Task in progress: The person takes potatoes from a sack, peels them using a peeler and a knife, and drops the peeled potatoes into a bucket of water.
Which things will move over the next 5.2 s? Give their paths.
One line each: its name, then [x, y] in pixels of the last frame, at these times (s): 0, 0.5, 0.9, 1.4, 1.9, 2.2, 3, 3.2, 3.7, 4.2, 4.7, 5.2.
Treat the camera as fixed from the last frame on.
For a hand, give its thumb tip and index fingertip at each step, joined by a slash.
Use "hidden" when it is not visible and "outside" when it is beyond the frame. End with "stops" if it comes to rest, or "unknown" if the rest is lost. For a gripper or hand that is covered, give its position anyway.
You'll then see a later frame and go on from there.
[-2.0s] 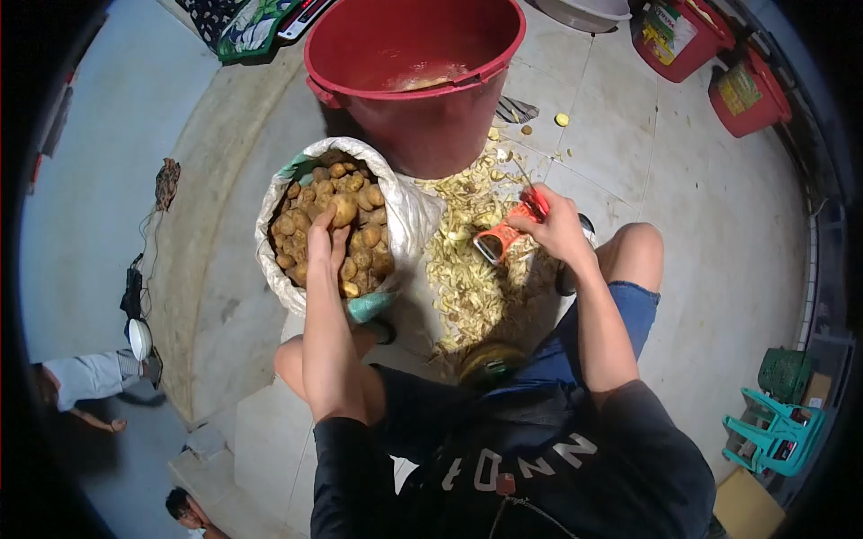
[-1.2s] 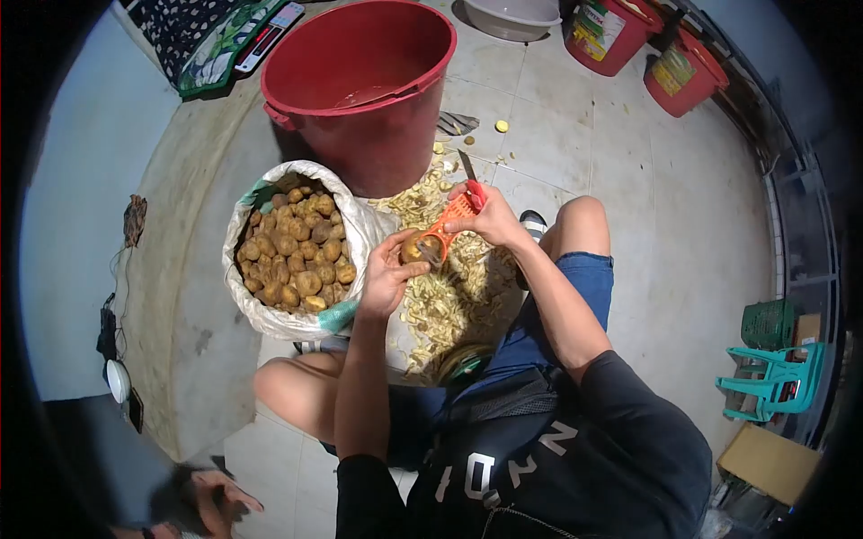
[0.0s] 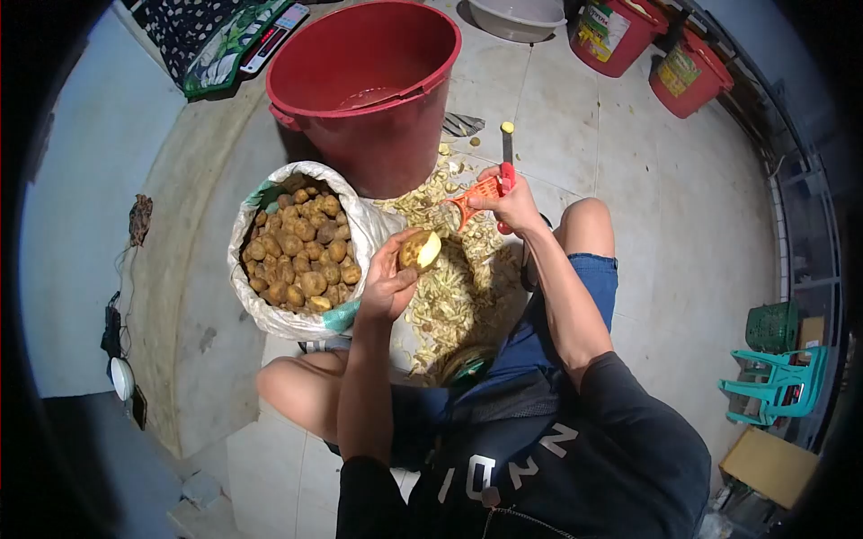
orange peeler with grater handle: [473, 201] [467, 204] [454, 224] [457, 218] [464, 213] [464, 212] [466, 210] [468, 204] [467, 203] [461, 215] [458, 228] [470, 208]
red-handled knife: [507, 172] [501, 177] [487, 188] [492, 184] [496, 182] [499, 179] [502, 178] [503, 174] [501, 173] [497, 179] [497, 187] [505, 176]
right hand: [465, 208]/[475, 185] [460, 208]/[470, 181] [451, 231]/[457, 201] [454, 223]/[462, 196] [458, 219]/[465, 190] [461, 216]/[469, 188] [462, 211]/[472, 187] [461, 206]/[471, 183] [460, 211]/[468, 183] [454, 225]/[463, 192] [455, 230]/[462, 196] [466, 212]/[470, 182]

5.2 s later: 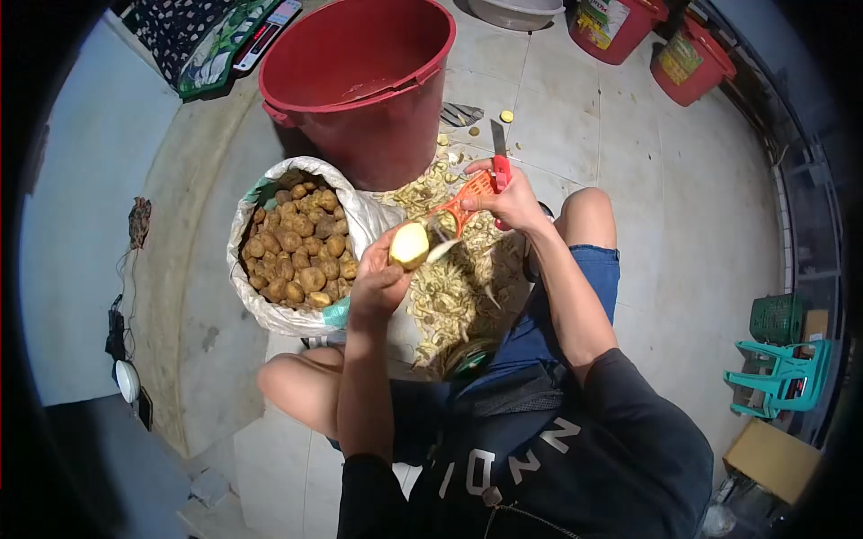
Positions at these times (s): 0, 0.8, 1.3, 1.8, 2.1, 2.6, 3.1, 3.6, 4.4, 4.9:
potato: [409, 245] [410, 244] [413, 246] [426, 251] [420, 245] [384, 248] [412, 263] [404, 262] [387, 240] [388, 247]
orange peeler with grater handle: [467, 201] [464, 195] [459, 196] [458, 209] [462, 199] [454, 201] [439, 226] [438, 226] [431, 253] [430, 265]
red-handled knife: [502, 167] [503, 164] [497, 165] [491, 170] [498, 166] [494, 167] [471, 183] [468, 185] [431, 233] [432, 234]
left hand: [409, 269]/[414, 221] [406, 267]/[410, 221] [407, 261]/[412, 222] [427, 276]/[426, 231] [410, 264]/[415, 224] [370, 239]/[384, 223] [392, 244]/[394, 247] [384, 239]/[390, 245] [367, 231]/[384, 230] [372, 234]/[386, 235]
right hand: [462, 205]/[467, 174] [458, 194]/[470, 172] [452, 202]/[462, 176] [453, 218]/[459, 186] [455, 205]/[465, 177] [454, 201]/[463, 176] [438, 227]/[442, 198] [436, 228]/[441, 200] [446, 237]/[440, 222] [435, 249]/[433, 230]

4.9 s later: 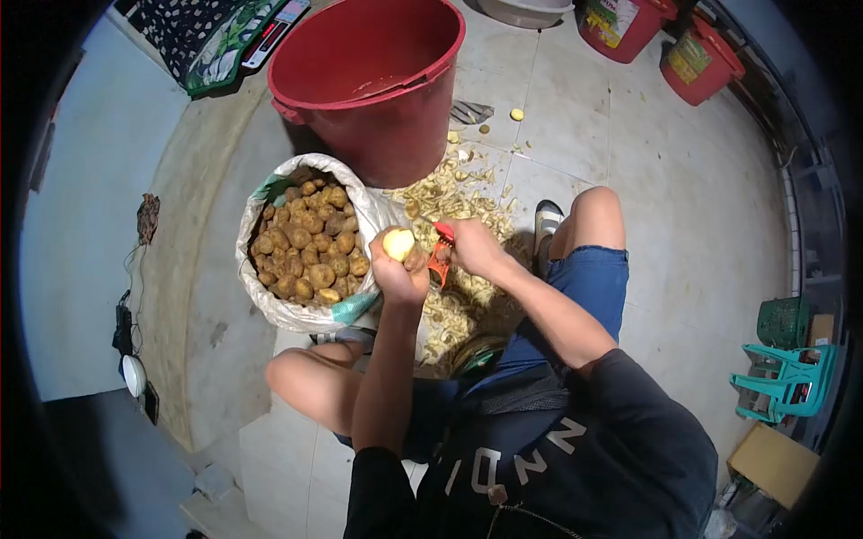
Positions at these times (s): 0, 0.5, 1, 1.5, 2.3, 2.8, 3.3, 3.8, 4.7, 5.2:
potato: [398, 244] [415, 252] [412, 249] [395, 247] hidden hidden hidden hidden hidden hidden
orange peeler with grater handle: [440, 263] [441, 226] [441, 228] [466, 192] [481, 205] [387, 194] [364, 192] [359, 195] stops
red-handled knife: [442, 232] [473, 186] [479, 188] [507, 161] [507, 173] [462, 198] [448, 237] hidden hidden hidden
left hand: [382, 231]/[396, 232] [390, 232]/[400, 233] [388, 231]/[402, 228] [381, 236]/[397, 236] [429, 210]/[423, 195] [383, 199]/[406, 180] [356, 191]/[373, 171] [354, 197]/[371, 173] stops
right hand: [445, 247]/[443, 228] [440, 225]/[446, 196] [443, 219]/[452, 188] [465, 189]/[478, 165] [487, 191]/[493, 174] [461, 187]/[450, 182] [423, 207]/[418, 213] [422, 200]/[424, 206] [423, 198]/[429, 203] [421, 204]/[427, 210]

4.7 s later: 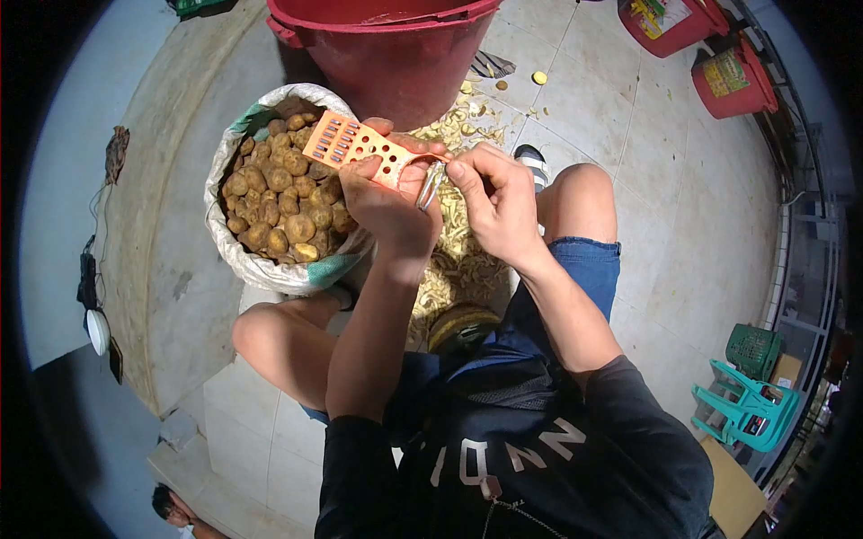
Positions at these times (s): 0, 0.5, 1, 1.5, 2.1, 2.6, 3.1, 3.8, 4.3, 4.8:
right hand: [453, 166]/[457, 173] [449, 175]/[453, 181] [446, 178]/[450, 184] [446, 183]/[449, 190] [437, 194]/[439, 202] [434, 206]/[438, 212] [452, 173]/[453, 180] [449, 171]/[451, 178] [434, 199]/[436, 204] [429, 211]/[431, 217]

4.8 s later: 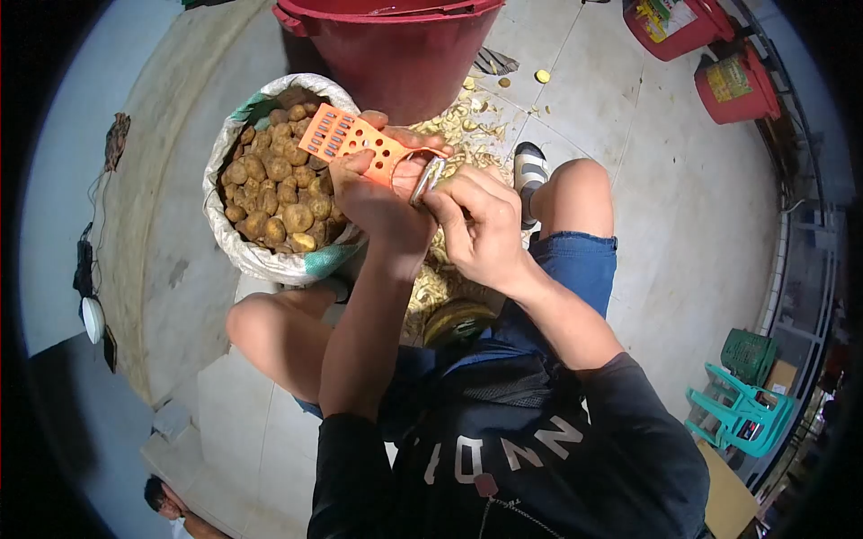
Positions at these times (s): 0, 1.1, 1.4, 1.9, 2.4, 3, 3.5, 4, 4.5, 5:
left hand: [359, 151]/[378, 116] [364, 128]/[368, 106] [349, 138]/[377, 89] [357, 145]/[390, 89] [361, 152]/[389, 97] [360, 151]/[389, 99] [357, 152]/[385, 101] [364, 150]/[383, 101] [352, 155]/[378, 98] [353, 156]/[377, 101]
right hand: [430, 197]/[432, 204] [462, 156]/[465, 172] [456, 159]/[460, 178] [456, 159]/[460, 170] [453, 161]/[460, 173] [447, 172]/[454, 185] [445, 170]/[457, 188] [449, 166]/[456, 178] stops

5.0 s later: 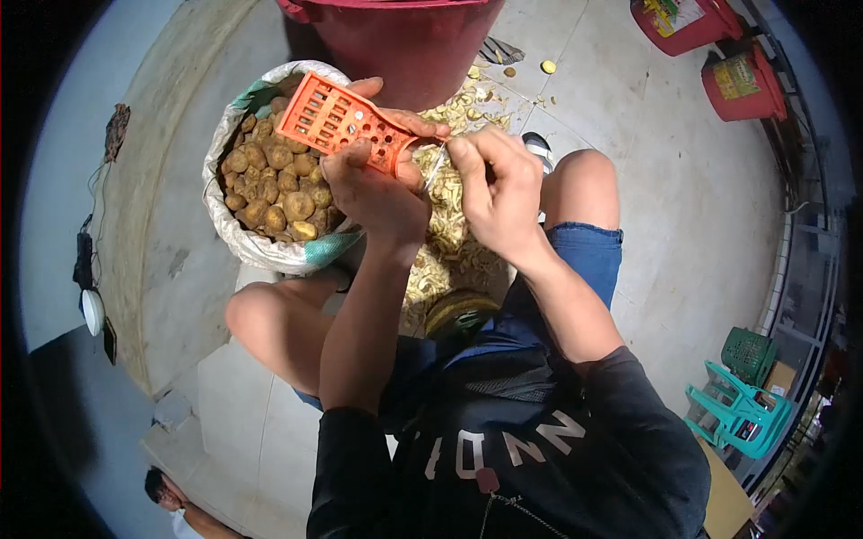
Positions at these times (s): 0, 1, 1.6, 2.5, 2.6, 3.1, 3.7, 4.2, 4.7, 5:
left hand: [353, 140]/[379, 84] [356, 126]/[367, 76] [366, 127]/[399, 74] [350, 137]/[388, 86] [350, 140]/[384, 86] [355, 107]/[363, 85] [361, 127]/[398, 80] [368, 136]/[401, 86] [355, 137]/[396, 85] [351, 137]/[386, 87]
right hand: [454, 147]/[458, 160] [464, 140]/[470, 158] [458, 143]/[463, 157] [430, 181]/[436, 193] [449, 155]/[452, 165] [457, 150]/[467, 177] [454, 147]/[463, 159] [437, 178]/[442, 189] [433, 183]/[440, 195] [451, 147]/[458, 164]

